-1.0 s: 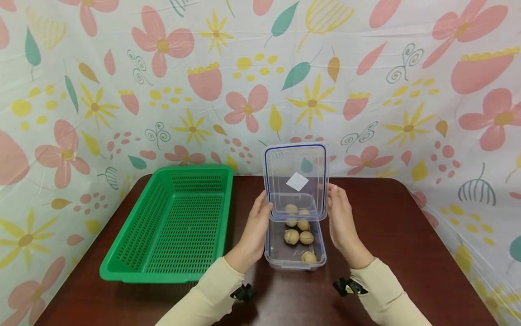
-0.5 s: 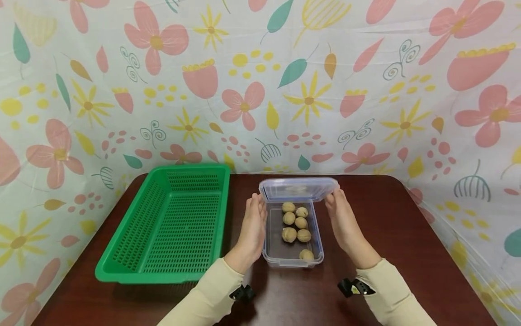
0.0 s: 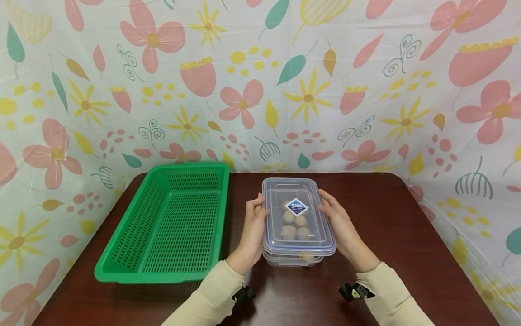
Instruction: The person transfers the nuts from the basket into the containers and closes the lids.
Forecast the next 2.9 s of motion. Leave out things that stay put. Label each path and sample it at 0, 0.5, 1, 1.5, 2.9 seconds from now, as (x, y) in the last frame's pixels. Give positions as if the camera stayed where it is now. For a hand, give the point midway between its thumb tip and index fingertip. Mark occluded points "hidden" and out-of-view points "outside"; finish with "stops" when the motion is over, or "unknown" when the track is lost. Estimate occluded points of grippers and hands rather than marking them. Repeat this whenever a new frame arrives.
clear plastic lid with blue trim: (296, 213) (293, 219) stops
left hand: (274, 204) (275, 208) (274, 213) (274, 216) (276, 220)
right hand: (328, 196) (322, 205) (320, 206) (320, 208) (324, 216)

